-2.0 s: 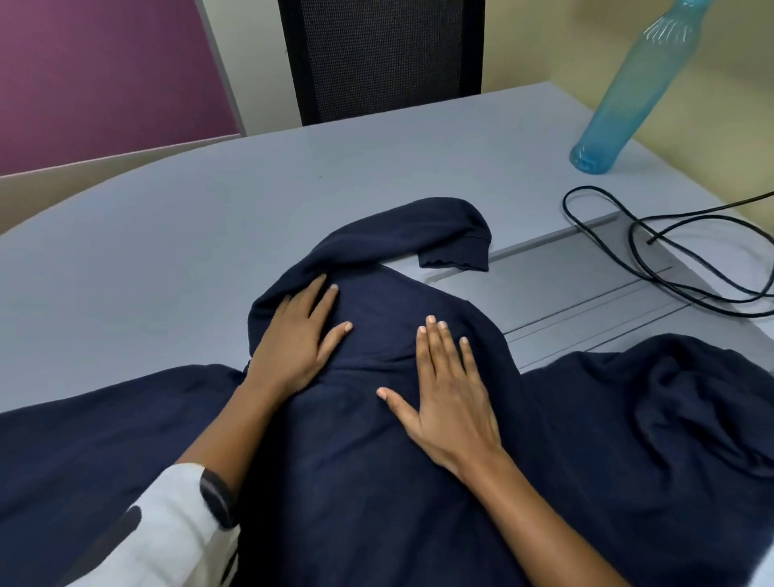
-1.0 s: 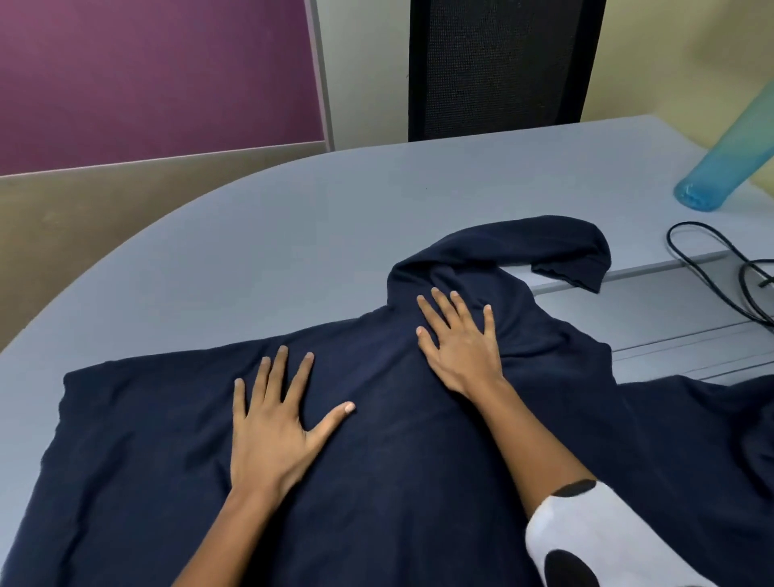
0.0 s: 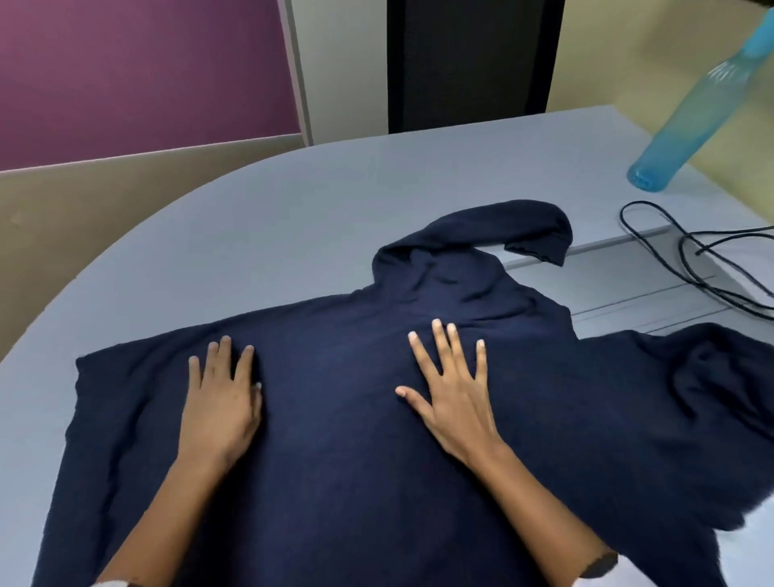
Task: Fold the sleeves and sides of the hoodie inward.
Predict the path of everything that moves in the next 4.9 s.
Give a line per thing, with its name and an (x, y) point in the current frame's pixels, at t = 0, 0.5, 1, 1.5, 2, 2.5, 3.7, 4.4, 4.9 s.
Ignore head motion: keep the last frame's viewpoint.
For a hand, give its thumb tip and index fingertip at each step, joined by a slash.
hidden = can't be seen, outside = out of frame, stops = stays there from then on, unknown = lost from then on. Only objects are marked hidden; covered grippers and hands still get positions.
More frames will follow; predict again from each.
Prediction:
navy blue hoodie: (363, 442) (363, 442) (363, 442) (363, 442) (363, 442) (396, 465) (390, 421) (404, 448) (391, 474)
left hand: (258, 373)/(244, 344) (396, 545)/(356, 480) outside outside outside outside (106, 566)/(114, 554) outside/(170, 580) outside
right hand: (401, 382)/(418, 333) (512, 566)/(523, 495) outside/(625, 583) outside outside outside (547, 413)/(526, 378) (635, 517)/(652, 466) outside/(480, 523)

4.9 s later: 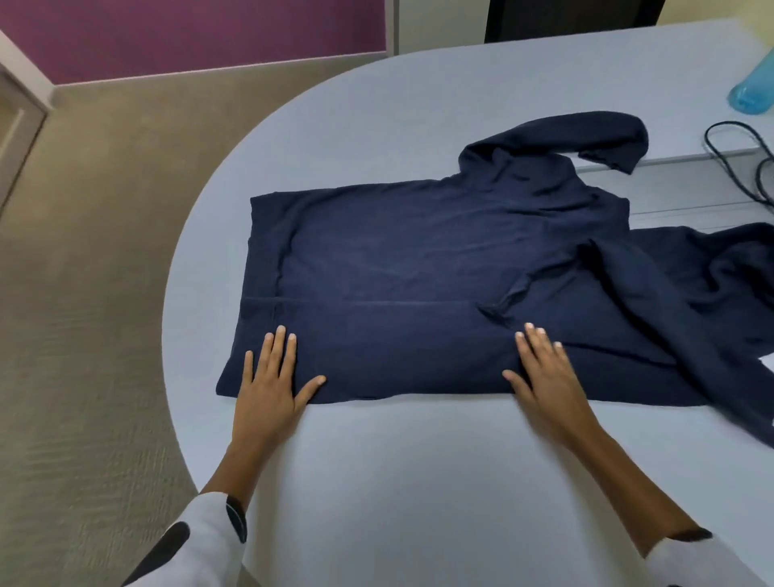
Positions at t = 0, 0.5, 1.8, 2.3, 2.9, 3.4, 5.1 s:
navy blue hoodie: (460, 290) (460, 290) (482, 292) (516, 299) (544, 317) (521, 301) (509, 266)
left hand: (317, 373)/(285, 342) (319, 381)/(283, 338) (416, 368)/(396, 338) (649, 403)/(582, 351) (516, 192)/(515, 224) (547, 92)/(533, 91) (429, 23)/outside
right hand: (500, 364)/(515, 338) (442, 365)/(468, 337) (679, 393)/(712, 369) (642, 348)/(664, 324) (572, 368)/(568, 351) (624, 296)/(638, 260) (492, 334)/(488, 293)

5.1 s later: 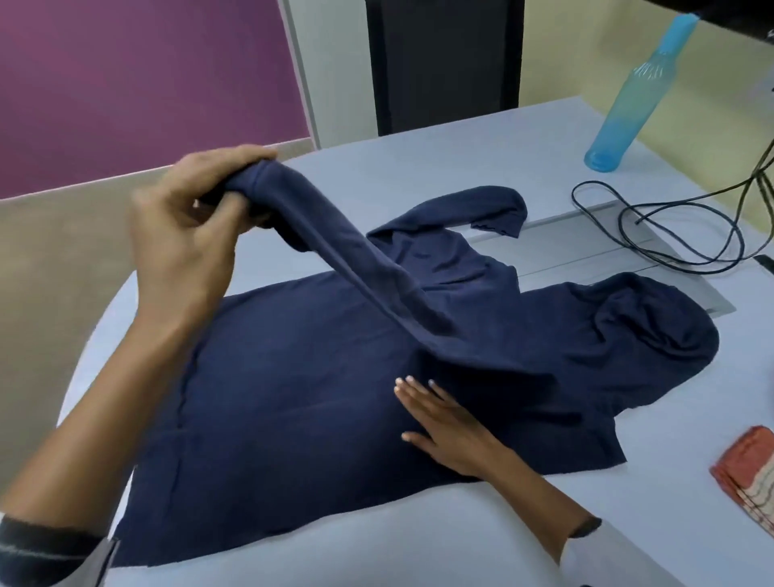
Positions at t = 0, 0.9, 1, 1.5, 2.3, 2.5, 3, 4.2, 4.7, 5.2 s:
left hand: (234, 197)/(261, 153) (160, 479)/(153, 463) (165, 486)/(157, 469) (175, 500)/(179, 457) (181, 484)/(177, 461) (176, 484)/(174, 458) (186, 507)/(177, 462) (270, 476)/(227, 427) (260, 482)/(220, 430) (258, 483)/(220, 430)

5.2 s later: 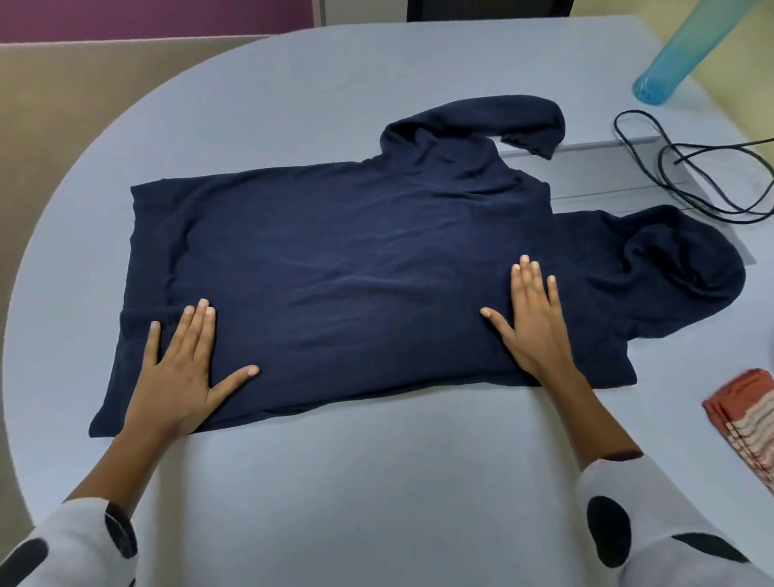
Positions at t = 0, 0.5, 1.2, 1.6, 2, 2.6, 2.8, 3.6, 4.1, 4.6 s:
navy blue hoodie: (399, 278) (411, 277) (418, 346) (402, 341) (402, 341) (387, 337) (385, 340) (418, 374) (411, 377) (402, 382)
left hand: (251, 367)/(210, 311) (250, 376)/(210, 320) (208, 425)/(204, 415) (187, 319)/(164, 280) (209, 299)/(205, 265) (126, 268)/(133, 227) (105, 259)/(123, 250) (93, 432)/(96, 420) (167, 353)/(169, 331) (239, 356)/(194, 304)
right hand: (486, 303)/(518, 271) (349, 327)/(373, 280) (359, 429)/(387, 375) (269, 336)/(280, 297) (257, 296)/(268, 258) (402, 220)/(376, 192) (425, 202)/(420, 198) (499, 331)/(480, 318) (400, 298)/(408, 295) (258, 337)/(278, 289)

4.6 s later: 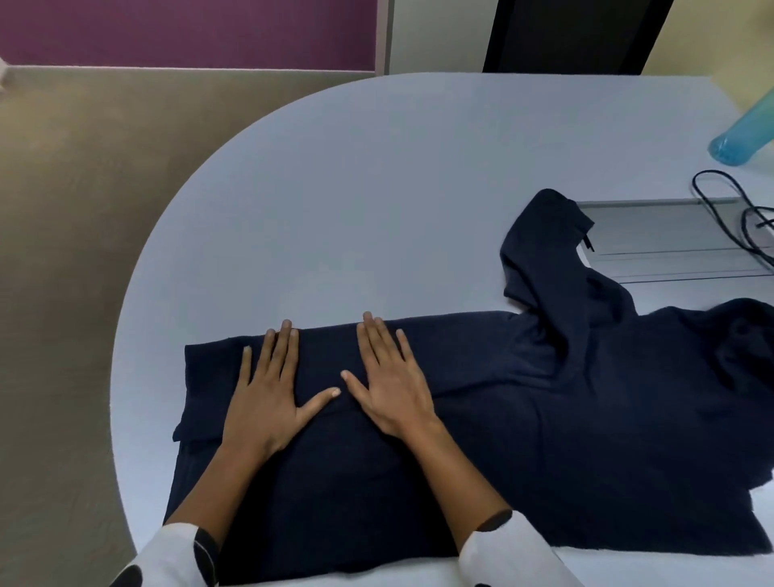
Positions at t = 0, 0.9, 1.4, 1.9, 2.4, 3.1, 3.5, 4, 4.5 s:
navy blue hoodie: (490, 430) (503, 415) (516, 416) (505, 428) (524, 435) (519, 442) (522, 460) (547, 532) (502, 449)
left hand: (332, 386)/(290, 329) (335, 387)/(288, 328) (341, 377)/(293, 326) (481, 329)/(439, 323) (431, 398)/(438, 378) (359, 390)/(364, 395) (336, 373)/(336, 386) (281, 348)/(260, 312) (230, 418)/(230, 388)
right hand: (348, 368)/(366, 321) (557, 275)/(579, 272) (565, 319)/(554, 276) (514, 444)/(493, 403) (516, 350)/(506, 356) (420, 371)/(452, 343) (347, 447)/(322, 404) (334, 567)/(324, 519) (534, 397)/(523, 421)

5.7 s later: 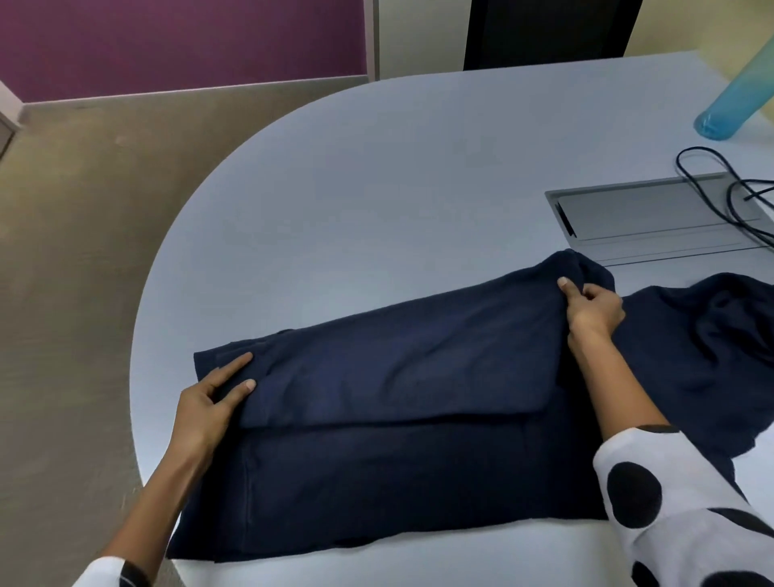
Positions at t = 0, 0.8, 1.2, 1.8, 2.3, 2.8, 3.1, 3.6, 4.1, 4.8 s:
navy blue hoodie: (484, 405) (486, 409) (487, 410) (477, 407) (477, 407) (477, 407) (496, 401) (526, 397) (532, 416) (518, 414)
left hand: (256, 384)/(252, 355) (260, 395)/(236, 352) (262, 373)/(245, 352) (308, 403)/(261, 348) (295, 390)/(237, 350) (401, 345)/(370, 320) (528, 295)/(506, 277) (608, 284)/(589, 296) (632, 334)/(611, 348) (565, 321)/(555, 332)
right hand: (561, 279)/(561, 299) (555, 314)/(569, 319) (521, 315)/(557, 291) (398, 362)/(411, 318) (511, 335)/(540, 301) (554, 357)/(555, 334) (623, 281)/(625, 272) (622, 277)/(615, 275) (650, 290)/(630, 289) (628, 312)/(646, 319)

